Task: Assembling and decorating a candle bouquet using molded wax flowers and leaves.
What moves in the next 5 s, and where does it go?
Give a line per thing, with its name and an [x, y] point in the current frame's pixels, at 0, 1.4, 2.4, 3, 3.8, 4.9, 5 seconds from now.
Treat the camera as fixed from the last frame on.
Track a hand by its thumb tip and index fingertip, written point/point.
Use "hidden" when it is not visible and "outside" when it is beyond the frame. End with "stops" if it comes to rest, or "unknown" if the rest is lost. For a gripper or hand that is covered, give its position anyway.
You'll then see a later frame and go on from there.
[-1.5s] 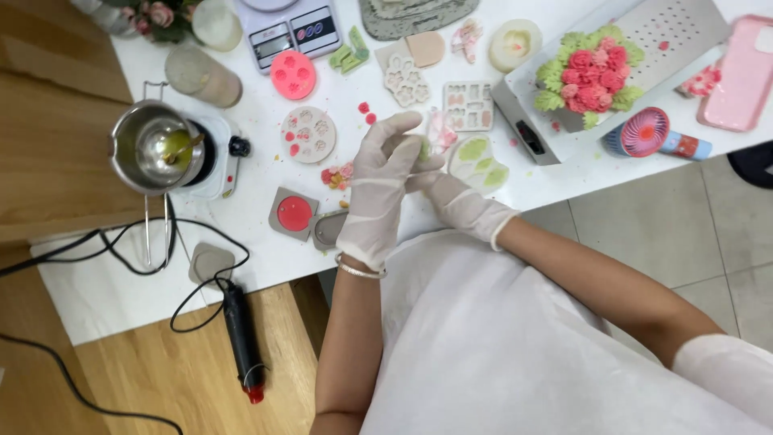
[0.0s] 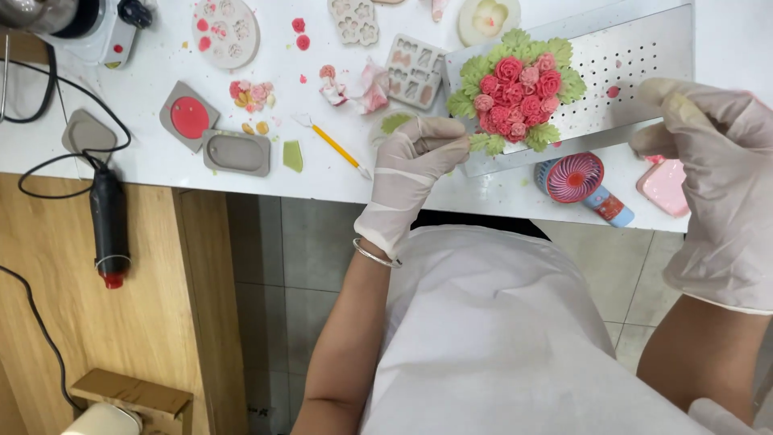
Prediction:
small green wax leaf: [478, 141] [495, 142] [495, 137] stops
left hand: [463, 147]/[458, 131] [473, 146]/[464, 134] [476, 142]/[467, 132] [479, 140]/[470, 130] [478, 140]/[470, 127] stops
right hand: [666, 95]/[651, 95] [670, 79]/[658, 71] [672, 91]/[659, 87] [675, 92]/[663, 87] [678, 96]/[666, 91] [685, 99]/[670, 94] [684, 99]/[668, 88]

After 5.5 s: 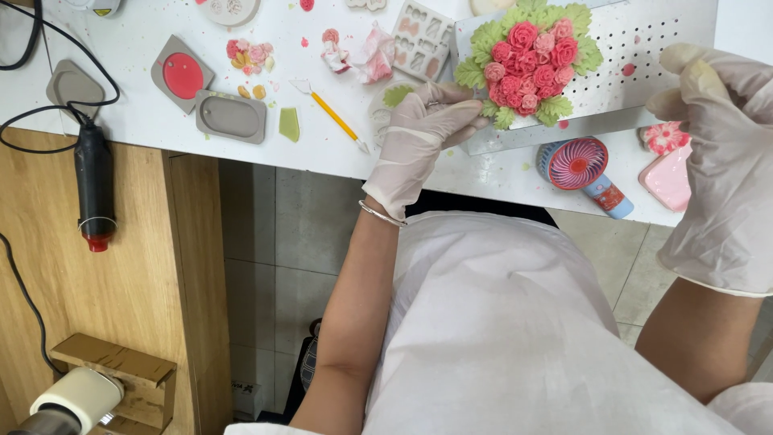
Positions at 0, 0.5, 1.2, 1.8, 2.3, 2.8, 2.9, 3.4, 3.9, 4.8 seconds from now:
small green wax leaf: [489, 109] [491, 90] [491, 90] hidden hidden hidden hidden hidden hidden [439, 100]
long gold spoon: hidden hidden outside outside outside outside outside outside [213, 37] [503, 189]
left hand: [471, 105]/[468, 97] [467, 115]/[469, 100] [30, 71]/outside outside outside outside outside outside [257, 60]/[276, 54] [416, 97]/[423, 109]
right hand: [695, 62]/[675, 59] [697, 54]/[683, 54] [127, 37]/outside outside outside outside outside outside [361, 124]/[360, 105] [574, 271]/[547, 254]

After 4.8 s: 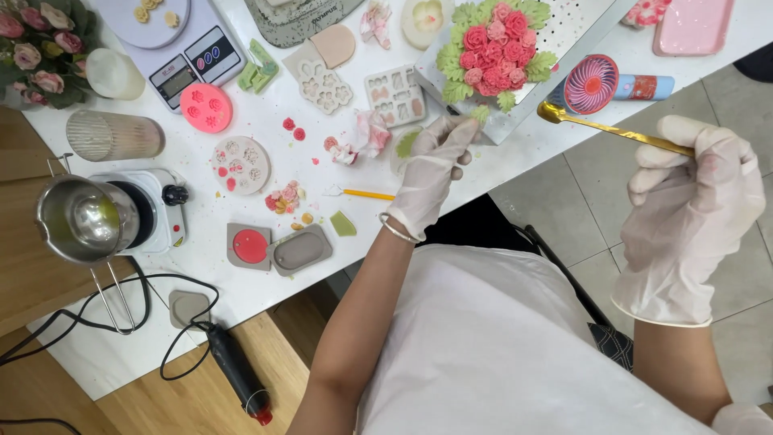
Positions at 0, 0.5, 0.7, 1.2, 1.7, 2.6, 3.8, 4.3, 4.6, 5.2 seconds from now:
small green wax leaf: [481, 114] [487, 141] [492, 137] [501, 130] [494, 104] [504, 91] [503, 90] [504, 92] [504, 92] [508, 112]
long gold spoon: [618, 132] [582, 144] [585, 147] [594, 147] [634, 135] [646, 134] stops
left hand: [468, 124]/[475, 128] [478, 152]/[481, 147] [484, 148]/[485, 145] [488, 145]/[487, 140] [482, 117]/[483, 118] [492, 106]/[493, 96] [494, 104]/[495, 104] [495, 103]/[496, 104] [494, 103]/[496, 102] [483, 108]/[492, 109]
right hand: [721, 147]/[678, 152] [671, 150]/[634, 157] [672, 149]/[637, 159] [679, 156]/[654, 167] [722, 156]/[682, 158] [741, 162]/[691, 162] [741, 171]/[696, 164] [743, 173]/[699, 164] stops

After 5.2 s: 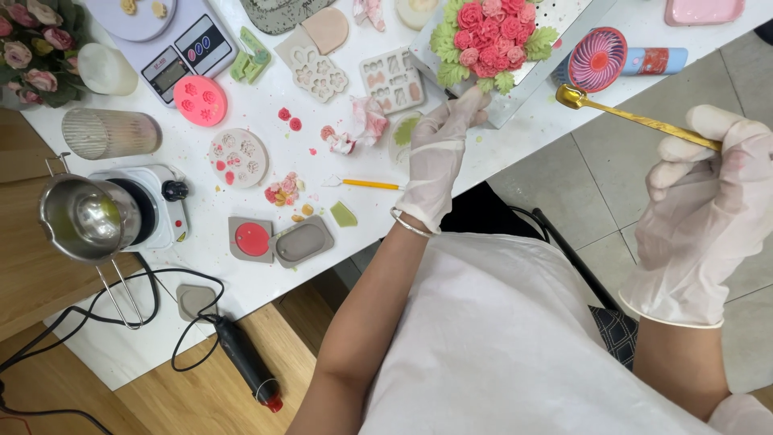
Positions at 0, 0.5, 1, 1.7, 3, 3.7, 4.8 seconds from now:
long gold spoon: [644, 120] [548, 150] [242, 216] [126, 276] [149, 269] stops
left hand: [473, 97]/[483, 98] [402, 205]/[407, 199] [285, 330]/[287, 320] [270, 359]/[267, 348] [326, 201]/[304, 191] [324, 192]/[311, 188] [494, 163]/[485, 153]
right hand: [746, 157]/[693, 151] [657, 151]/[613, 148] [275, 180]/[264, 192] [126, 265]/[138, 257] [458, 177]/[456, 174] [472, 199]/[469, 190] [651, 119]/[626, 110]

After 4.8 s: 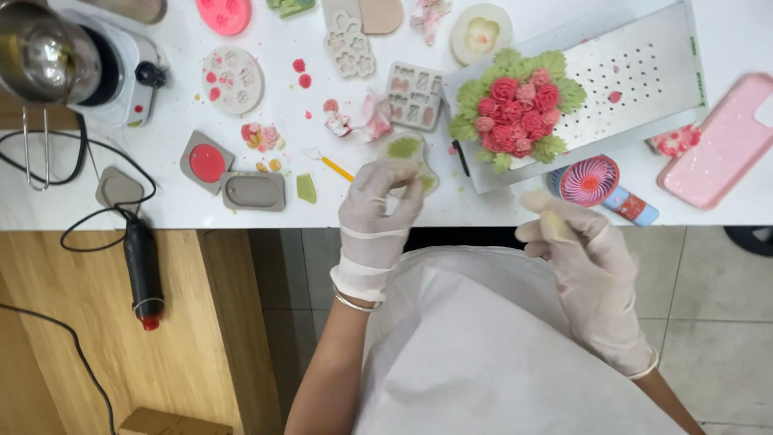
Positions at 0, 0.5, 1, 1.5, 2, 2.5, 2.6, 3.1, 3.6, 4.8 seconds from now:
round grey silicone flower mold: [232, 80] [232, 80] [232, 80] [232, 80] [232, 80] [241, 80] [245, 84] [215, 103] [186, 129] [218, 131]
small red wax flower: [211, 77] [211, 77] [211, 77] [211, 77] [211, 77] [222, 80] [226, 83] [198, 104] hidden hidden
left hand: [416, 185]/[412, 171] [316, 152]/[305, 142] [304, 135]/[300, 115] [340, 177]/[342, 144] [200, 182]/[185, 169] [253, 89]/[200, 85] [255, 89]/[204, 89] [224, 123]/[228, 109] [178, 146]/[187, 122] [207, 145]/[207, 136]
right hand: [551, 221]/[539, 204] [386, 166]/[384, 135] [378, 136]/[376, 117] [358, 128]/[369, 101] [300, 169]/[296, 154] [287, 134]/[279, 124] [286, 128]/[278, 120] [188, 113]/[174, 80] [180, 143]/[173, 111] [217, 150]/[227, 129]

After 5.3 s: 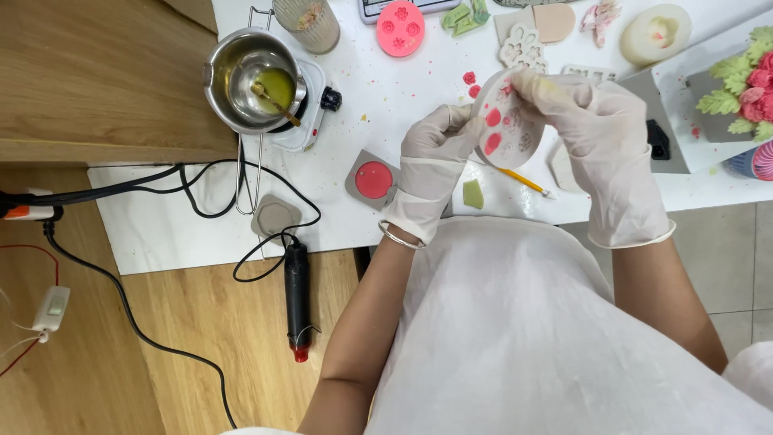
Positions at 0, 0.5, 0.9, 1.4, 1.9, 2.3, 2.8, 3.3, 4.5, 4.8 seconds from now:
round grey silicone flower mold: [508, 118] [528, 112] [528, 108] [488, 85] [474, 86] [470, 89] [476, 89] [482, 91] [452, 79] [405, 94]
small red wax flower: [493, 117] [501, 134] [502, 134] [488, 124] [485, 126] [482, 127] [491, 132] [502, 138] [531, 126] [539, 122]
left hand: [481, 122]/[485, 115] [486, 123]/[486, 121] [486, 125]/[498, 127] [469, 126]/[473, 110] [468, 128]/[464, 114] [470, 132]/[464, 122] [483, 143]/[473, 127] [492, 151]/[483, 131] [425, 113]/[427, 106] [383, 102]/[389, 106]
right hand: [533, 84]/[524, 82] [538, 103]/[544, 72] [547, 91]/[541, 65] [484, 137]/[504, 105] [478, 141]/[497, 119] [474, 141]/[489, 116] [491, 146]/[504, 122] [495, 146]/[507, 121] [511, 106]/[509, 107] [554, 108]/[537, 117]

